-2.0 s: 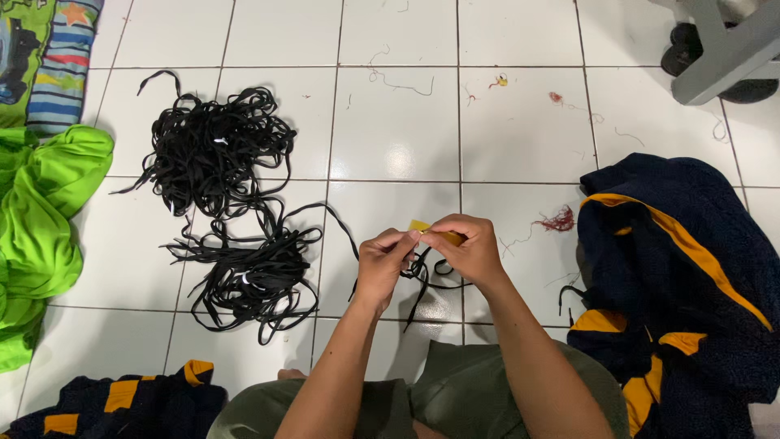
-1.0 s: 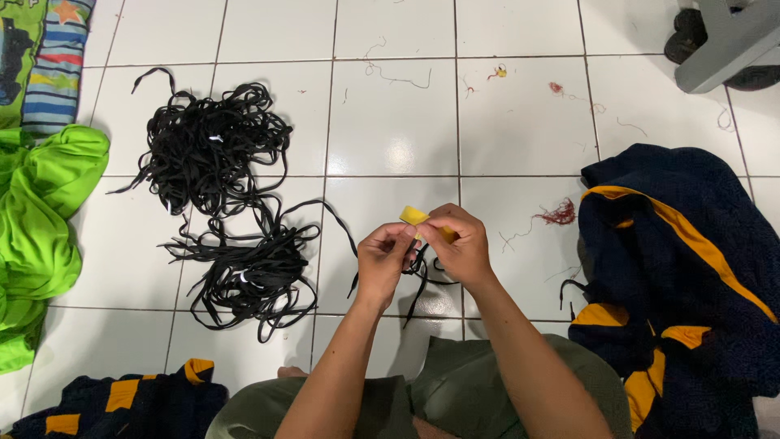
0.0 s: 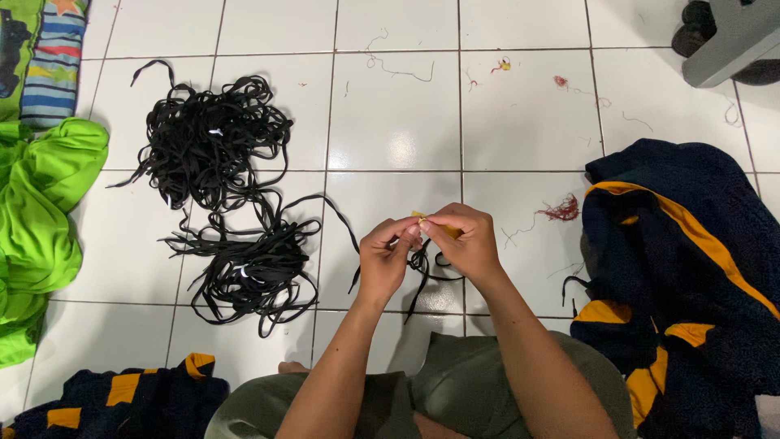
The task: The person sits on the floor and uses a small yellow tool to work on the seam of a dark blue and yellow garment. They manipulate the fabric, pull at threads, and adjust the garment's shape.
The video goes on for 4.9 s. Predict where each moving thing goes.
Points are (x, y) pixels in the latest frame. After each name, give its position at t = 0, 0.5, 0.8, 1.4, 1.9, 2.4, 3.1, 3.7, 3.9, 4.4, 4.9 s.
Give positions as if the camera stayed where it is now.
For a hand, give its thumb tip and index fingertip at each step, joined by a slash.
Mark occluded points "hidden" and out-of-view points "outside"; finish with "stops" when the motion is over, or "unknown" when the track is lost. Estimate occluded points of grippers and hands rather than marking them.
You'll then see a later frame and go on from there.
yellow tape roll: (436, 224) (435, 224) (433, 224) (434, 220) (436, 225) (436, 226) (441, 219) (500, 208) (555, 240) (544, 248) (544, 248)
black drawstring with yellow-tipped threader: (422, 262) (422, 263) (421, 263) (422, 261) (422, 262) (421, 263) (419, 278) (442, 259) (443, 258) (417, 258) (419, 258)
left hand: (415, 226)/(417, 219) (412, 225)/(416, 217) (419, 229)/(415, 224) (416, 223)/(418, 226) (413, 223)/(415, 228) (415, 225)/(413, 226) (408, 229)/(414, 234) (417, 231)/(419, 232) (416, 231)/(423, 232) (400, 218)/(408, 215) (383, 211)/(388, 206)
right hand: (423, 221)/(423, 223) (426, 222)/(422, 221) (422, 224)/(421, 219) (427, 223)/(421, 220) (428, 227)/(423, 217) (425, 232)/(422, 224) (420, 231)/(425, 237) (498, 211)/(501, 191) (525, 246)/(531, 226) (408, 252)/(415, 239) (430, 233)/(429, 237)

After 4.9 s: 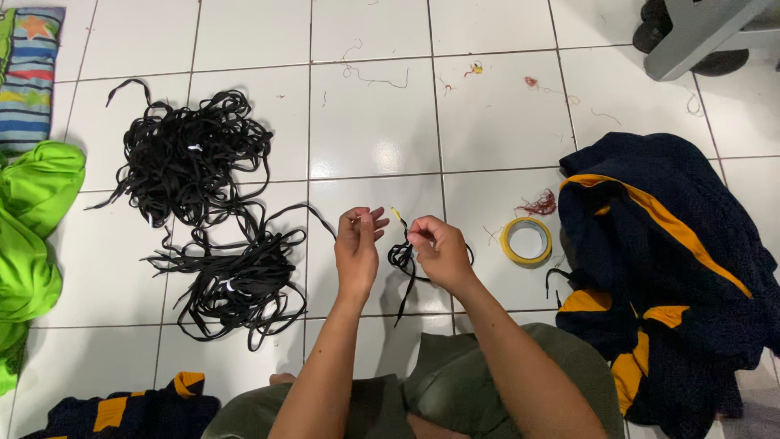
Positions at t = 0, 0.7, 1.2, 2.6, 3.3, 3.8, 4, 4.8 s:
black drawstring with yellow-tipped threader: (403, 259) (399, 257) (439, 253) (419, 259) (426, 259) (427, 263) (427, 263) (356, 321)
left hand: (364, 214)/(370, 209) (379, 224)/(377, 215) (371, 230)/(362, 227) (331, 217)/(331, 217) (335, 212)/(338, 210) (321, 219)/(327, 212) (323, 222)/(332, 217) outside
right hand: (412, 233)/(412, 238) (396, 244)/(393, 245) (377, 254)/(379, 256) (351, 240)/(348, 239) (353, 229)/(351, 224) (340, 232)/(337, 221) (343, 231)/(340, 223) (192, 409)/(185, 403)

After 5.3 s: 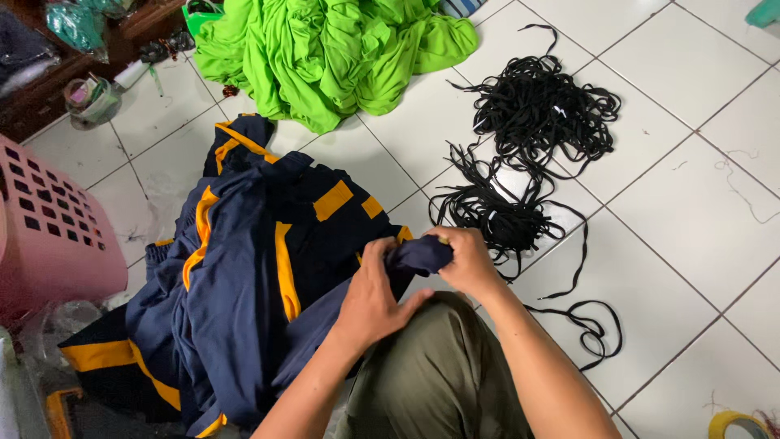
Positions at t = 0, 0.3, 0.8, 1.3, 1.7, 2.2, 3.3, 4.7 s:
black drawstring with yellow-tipped threader: (578, 321) (550, 307) (606, 329) (599, 334) outside hidden hidden outside
navy garment with yellow stripes: (335, 299) (375, 296) (359, 275) (491, 274) (673, 355) (731, 377) (664, 358) (676, 357)
left hand: (426, 286)/(394, 239) (314, 371)/(307, 352) (454, 284)/(458, 229) (488, 279)/(473, 270) outside/(723, 284) (759, 288)/(739, 323) (613, 298)/(615, 300) (605, 297)/(600, 285)
right hand: (430, 255)/(423, 247) (528, 232)/(535, 227) (435, 298)/(452, 218) (620, 273)/(632, 260) (754, 346)/outside (744, 434)/outside (687, 417)/(706, 412) outside

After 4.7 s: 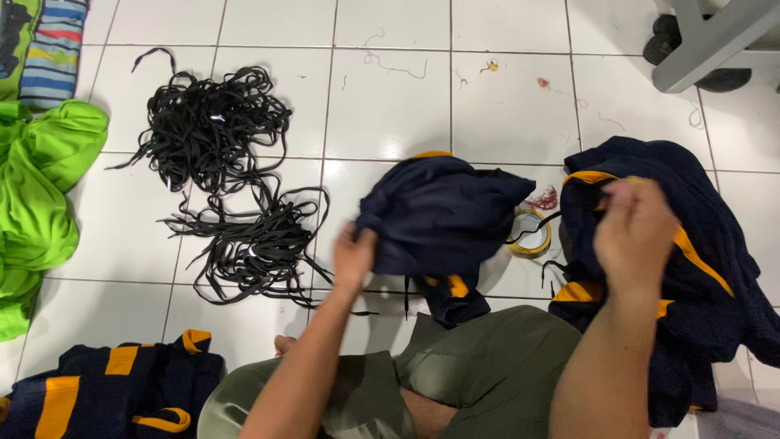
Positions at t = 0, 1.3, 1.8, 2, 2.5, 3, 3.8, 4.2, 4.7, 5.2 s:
black drawstring with yellow-tipped threader: (536, 223) hidden hidden hidden (417, 205) (396, 238) (396, 236) (396, 233) (394, 237) (391, 240)
navy garment with yellow stripes: (441, 226) (402, 240) (405, 241) (407, 242) (405, 246) stops
left hand: (370, 231)/(367, 221) (396, 250)/(397, 249) (387, 243)/(389, 251) (391, 246)/(391, 248) (375, 233)/(382, 240) (376, 237)/(382, 240) (377, 236)/(381, 238) (376, 233)/(380, 234) (378, 236)/(383, 237) (379, 239)/(385, 231)
right hand: (627, 185)/(609, 189) (402, 248)/(404, 249) (406, 233)/(406, 238) (405, 234)/(406, 236) (422, 217)/(419, 204) (404, 232)/(403, 236) (406, 231)/(406, 238) (407, 228)/(405, 236) (404, 229)/(402, 240) (403, 233)/(405, 245)

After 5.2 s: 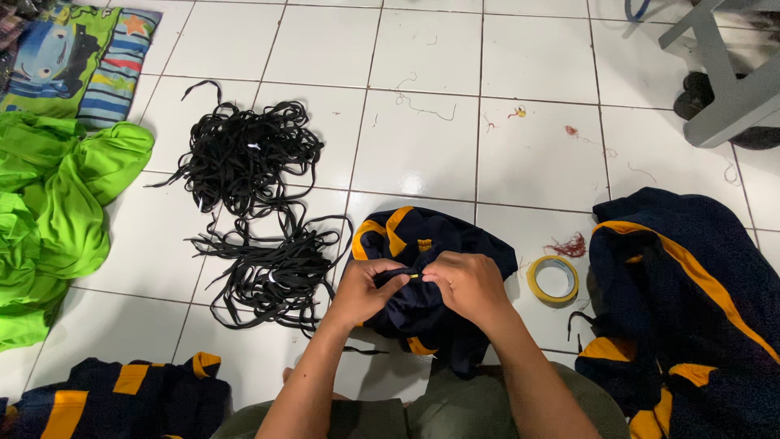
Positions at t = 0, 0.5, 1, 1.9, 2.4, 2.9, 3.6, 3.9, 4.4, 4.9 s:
black drawstring with yellow-tipped threader: (417, 276) (415, 266) (415, 266) (414, 277) (423, 272) (437, 268) (447, 268) (436, 274) (420, 283) (429, 269)
right hand: (429, 269)/(430, 281) (426, 261)/(429, 274) (426, 260)/(429, 272) (418, 274)/(425, 284) (433, 267)/(444, 271) (430, 284)/(446, 252) (489, 250)/(473, 249) (444, 276)/(436, 256) (422, 277)/(426, 285) (432, 261)/(436, 272)

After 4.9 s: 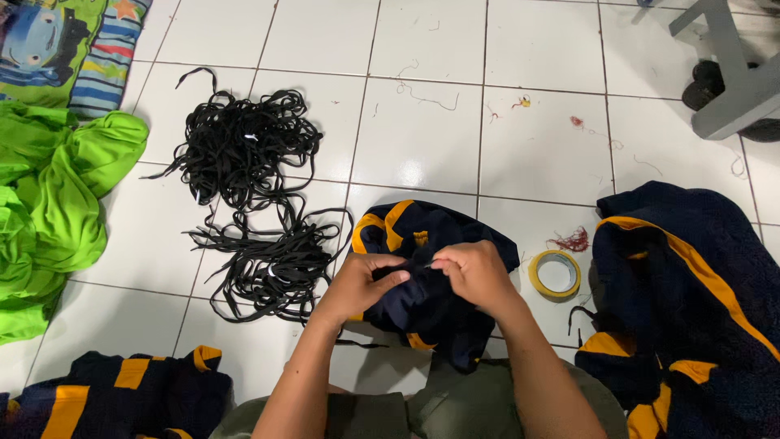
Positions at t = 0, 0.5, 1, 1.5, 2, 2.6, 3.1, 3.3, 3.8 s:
navy garment with yellow stripes: (427, 280) (428, 281) (429, 283) (431, 280) (432, 282) (413, 285) stops
left hand: (409, 269)/(413, 268) (415, 291)/(403, 301) (425, 300)/(405, 288) (436, 296)/(437, 256) (397, 290)/(368, 296) (389, 274)/(397, 276) (403, 283)/(408, 281) (408, 287)/(411, 286) (372, 267)/(376, 270)
right hand: (432, 258)/(436, 269) (416, 273)/(425, 287) (434, 283)/(445, 284) (485, 268)/(493, 270) (476, 266)/(497, 273) (444, 267)/(462, 273) (440, 278)/(445, 285) (433, 282)/(441, 288) (462, 270)/(487, 265)

